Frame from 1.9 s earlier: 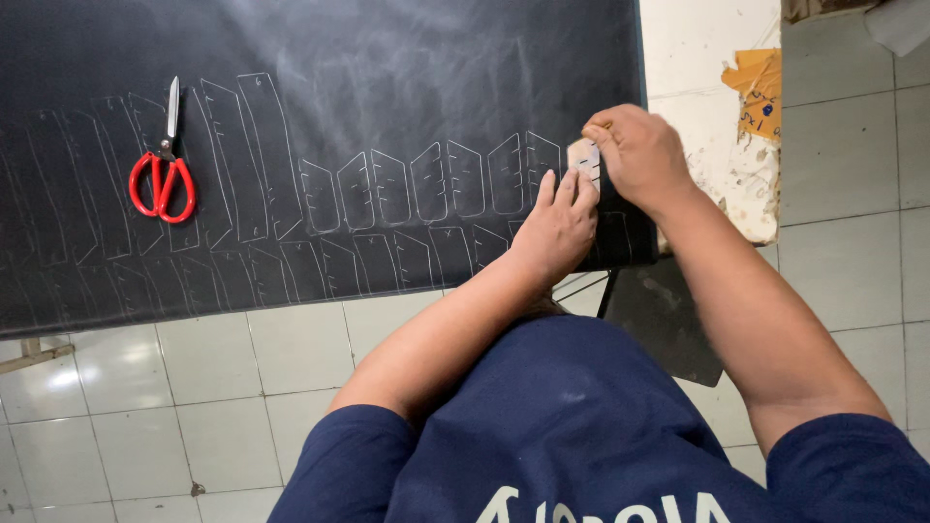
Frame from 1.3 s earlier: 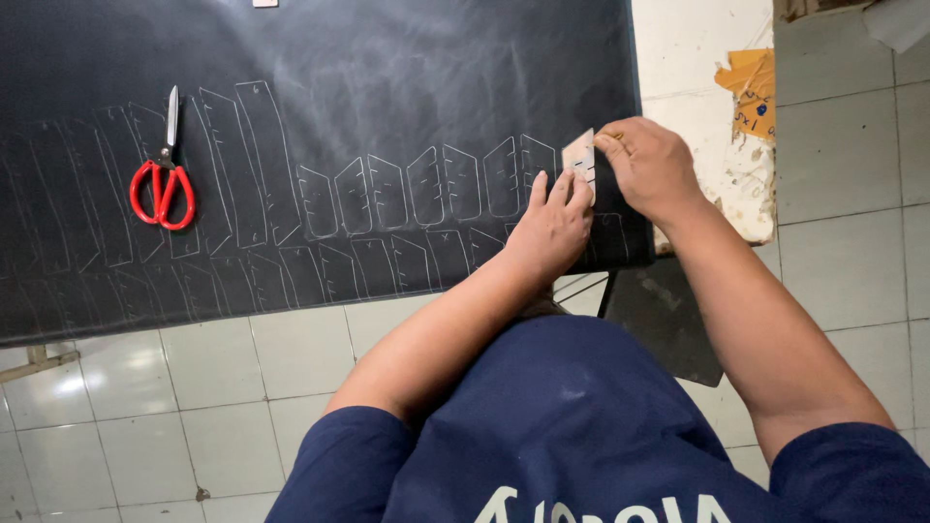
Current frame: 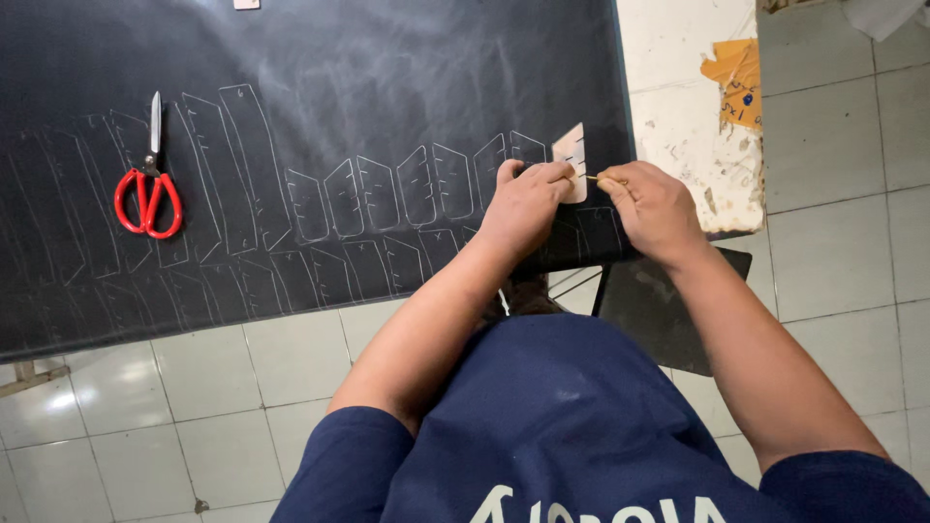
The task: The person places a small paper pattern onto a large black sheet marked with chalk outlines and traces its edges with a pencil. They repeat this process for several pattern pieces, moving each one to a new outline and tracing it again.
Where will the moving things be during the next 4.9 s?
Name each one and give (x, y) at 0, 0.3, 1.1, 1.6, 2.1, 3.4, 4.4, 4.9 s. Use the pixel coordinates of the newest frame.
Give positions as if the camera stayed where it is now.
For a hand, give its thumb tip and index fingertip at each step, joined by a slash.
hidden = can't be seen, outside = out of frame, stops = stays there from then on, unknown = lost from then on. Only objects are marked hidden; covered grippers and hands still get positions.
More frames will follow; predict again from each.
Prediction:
small pink notched paper pattern: (570, 163) (570, 163) (570, 163) (570, 163) (571, 161) (334, 148) (323, 138) (320, 139)
thin yellow pencil: (600, 179) (600, 207) (606, 162) (590, 155) hidden (371, 136) (365, 151) (362, 152)
left hand: (551, 196)/(570, 188) (547, 195)/(569, 190) (541, 205)/(566, 190) (544, 205)/(565, 190) (486, 210)/(485, 166) (310, 162)/(286, 121) (300, 161)/(310, 138) (297, 162)/(308, 141)
right hand: (605, 182)/(606, 176) (594, 210)/(596, 202) (604, 162)/(604, 159) (589, 153)/(587, 155) (559, 192)/(596, 147) (374, 144)/(363, 129) (352, 169)/(340, 127) (349, 169)/(338, 129)

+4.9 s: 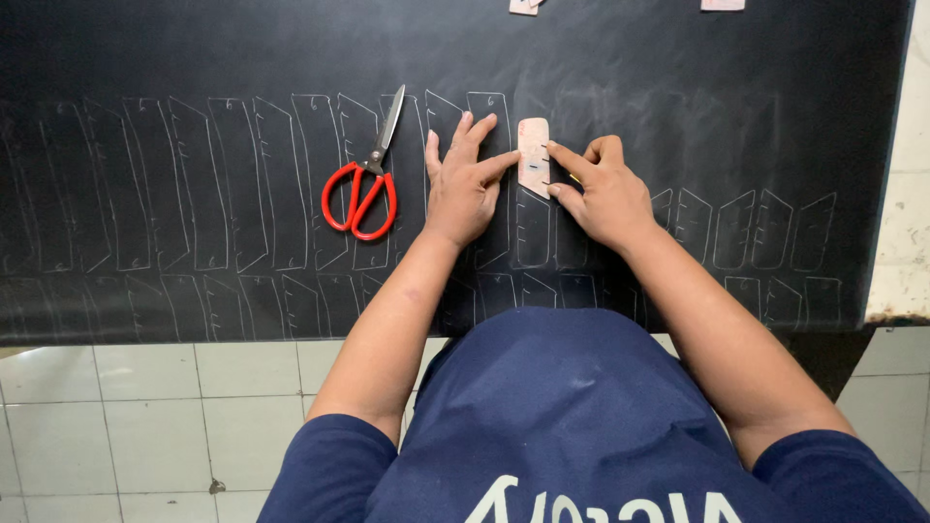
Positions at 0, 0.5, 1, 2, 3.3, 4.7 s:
thin yellow pencil: (574, 177) (575, 178) (575, 175) (529, 147) (569, 135) (572, 201)
left hand: (497, 175)/(518, 156) (520, 181)/(519, 156) (520, 196)/(531, 181) (546, 207)/(529, 167) (541, 200)/(542, 164) (523, 184)/(528, 177)
right hand: (553, 192)/(551, 149) (553, 192)/(552, 148) (556, 191)/(558, 152) (518, 160)/(522, 162) (558, 138)/(561, 133) (565, 206)/(562, 198)

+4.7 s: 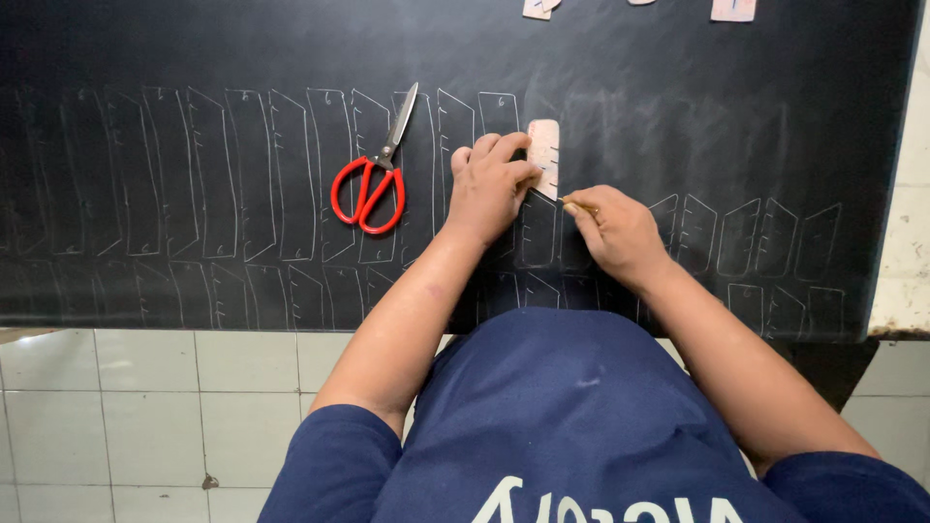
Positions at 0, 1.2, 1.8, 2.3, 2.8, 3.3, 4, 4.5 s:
small pink notched paper pattern: (543, 157) (543, 157) (543, 157) (548, 158) (582, 162) stops
thin yellow pencil: (578, 203) (560, 185) (596, 160) (588, 165) (624, 160) (612, 174) (608, 175) (610, 143)
left hand: (530, 185)/(535, 179) (526, 183)/(531, 176) (526, 181)/(534, 169) (526, 154)/(520, 146) (552, 185)/(561, 156) (552, 179)/(562, 158) (561, 186)/(562, 156) (580, 222)/(576, 192)
right hand: (570, 208)/(568, 200) (553, 187)/(549, 181) (584, 164)/(569, 167) (567, 172)/(561, 167) (595, 170)/(603, 163) (592, 188)/(594, 161) (590, 188)/(594, 162) (611, 153)/(605, 149)

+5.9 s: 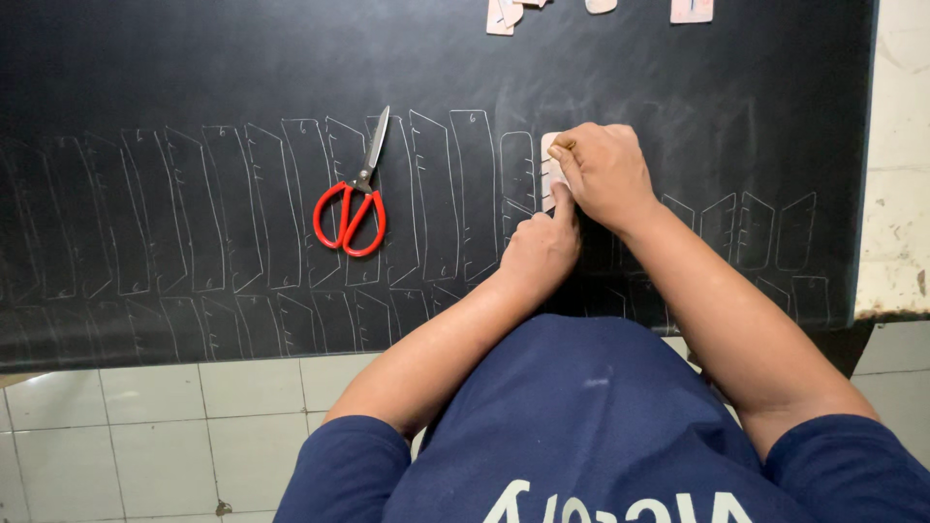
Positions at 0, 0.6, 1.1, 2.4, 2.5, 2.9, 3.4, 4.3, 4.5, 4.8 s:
small pink notched paper pattern: (557, 170) (557, 170) (557, 170) (557, 170) (555, 168) (601, 151) (594, 164) stops
thin yellow pencil: (565, 147) (567, 122) (593, 192) (605, 173) (605, 177) (613, 174) (620, 195) stops
left hand: (571, 225)/(554, 187) (551, 208)/(556, 204) (548, 205)/(556, 192) (539, 204)/(542, 182) (537, 207)/(540, 177) (540, 208)/(549, 177) (552, 208)/(577, 179) (554, 206)/(577, 180) (549, 209)/(573, 182) (571, 213)/(590, 187)
right hand: (556, 152)/(559, 150) (554, 123)/(558, 123) (585, 194)/(587, 189) (591, 170)/(578, 168) (579, 172)/(570, 169) (597, 186)/(606, 166) (608, 199)/(609, 181) stops

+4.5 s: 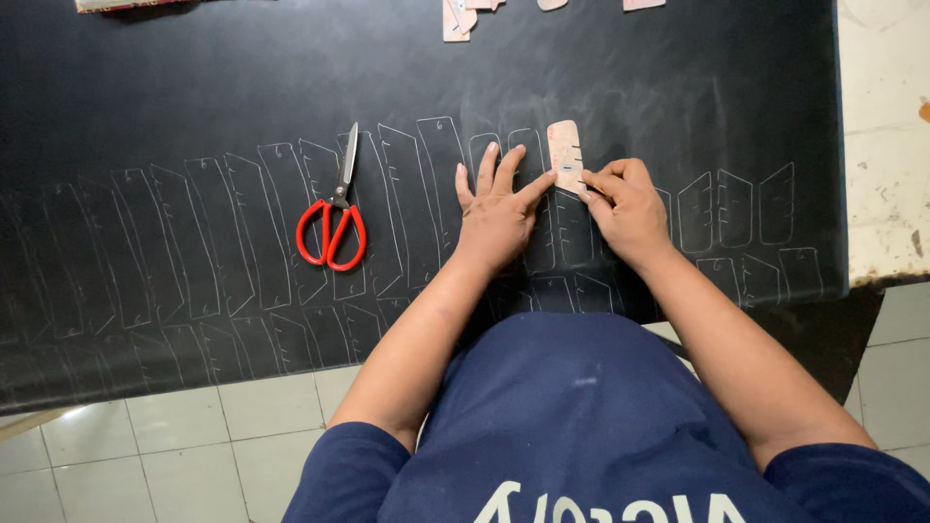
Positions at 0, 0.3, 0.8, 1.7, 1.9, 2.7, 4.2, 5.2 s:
thin yellow pencil: (596, 189) (597, 189) (595, 193) (567, 169) (566, 158) (599, 150) (612, 206) (595, 175)
left hand: (530, 206)/(550, 177) (552, 208)/(568, 180) (541, 213)/(563, 182) (573, 218)/(568, 177) (572, 221)/(567, 175) (563, 224)/(572, 195) (540, 212)/(565, 169) (545, 211)/(566, 185)
right hand: (584, 195)/(584, 175) (584, 195)/(585, 178) (585, 197)/(585, 178) (561, 169)/(564, 166) (556, 164)/(562, 163) (591, 148)/(596, 146) (602, 205)/(600, 199) (587, 175)/(584, 174)

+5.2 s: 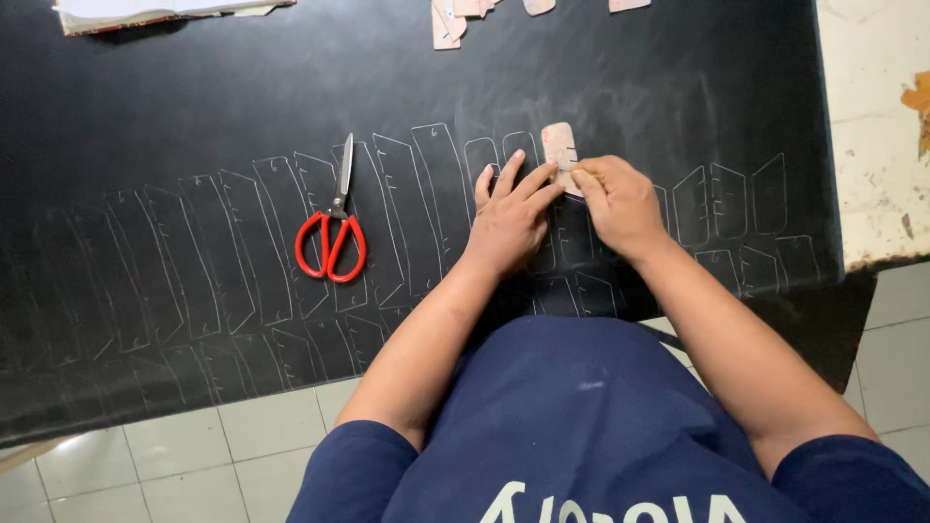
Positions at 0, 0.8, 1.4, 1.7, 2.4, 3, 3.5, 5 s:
small pink notched paper pattern: (561, 160) (558, 156) (591, 149) stops
thin yellow pencil: (589, 173) (580, 163) (629, 155) (626, 160) (622, 163) (620, 166) (627, 116) (595, 120)
left hand: (541, 212)/(560, 184) (544, 164)/(533, 151) (551, 182)/(563, 157) (555, 181)/(572, 154) (564, 184)/(573, 151) (579, 188)/(577, 154) (597, 202)/(593, 181) (604, 202)/(601, 173)
right hand: (581, 174)/(577, 173) (560, 183)/(564, 155) (602, 159)/(607, 154) (602, 174)/(603, 149) (597, 175)/(601, 152) (599, 175)/(599, 153) (632, 122)/(625, 120) (584, 122)/(587, 121)

